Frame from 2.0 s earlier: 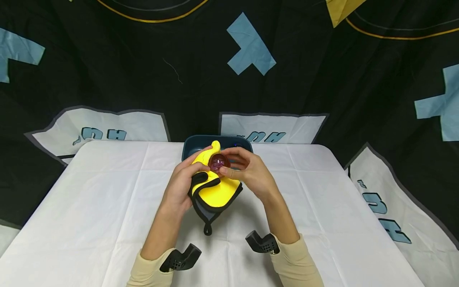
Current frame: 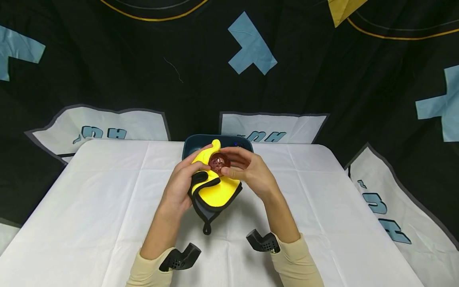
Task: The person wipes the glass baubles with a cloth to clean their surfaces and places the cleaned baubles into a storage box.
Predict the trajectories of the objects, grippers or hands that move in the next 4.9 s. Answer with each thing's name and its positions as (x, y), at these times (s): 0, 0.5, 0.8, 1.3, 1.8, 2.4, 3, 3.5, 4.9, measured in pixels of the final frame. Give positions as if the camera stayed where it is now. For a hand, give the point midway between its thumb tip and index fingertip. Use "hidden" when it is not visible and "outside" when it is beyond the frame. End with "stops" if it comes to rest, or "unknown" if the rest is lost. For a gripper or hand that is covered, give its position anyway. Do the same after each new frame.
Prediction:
left hand: (211, 156) (215, 158) (214, 158) (215, 159) (216, 161) (215, 161) (218, 163) stops

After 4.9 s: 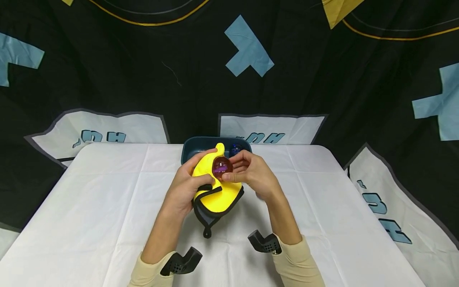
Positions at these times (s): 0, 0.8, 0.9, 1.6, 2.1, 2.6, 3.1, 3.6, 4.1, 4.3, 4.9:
yellow cloth with black trim: (216, 190) (217, 189) (217, 189) (215, 190) (213, 188) (214, 189) (213, 188) (215, 189) (215, 189) (211, 187) (192, 180)
purple glass bauble: (222, 167) (222, 167) (222, 167) (221, 166) (219, 165) (220, 167) (220, 167) (222, 168) (223, 167) (223, 166) (230, 150)
left hand: (217, 165) (217, 165) (216, 164) (215, 163) (213, 162) (213, 163) (212, 162) (216, 163) (215, 163) (211, 162) (187, 154)
right hand: (226, 168) (227, 168) (225, 166) (225, 167) (224, 167) (225, 168) (223, 167) (224, 168) (225, 166) (225, 164) (231, 147)

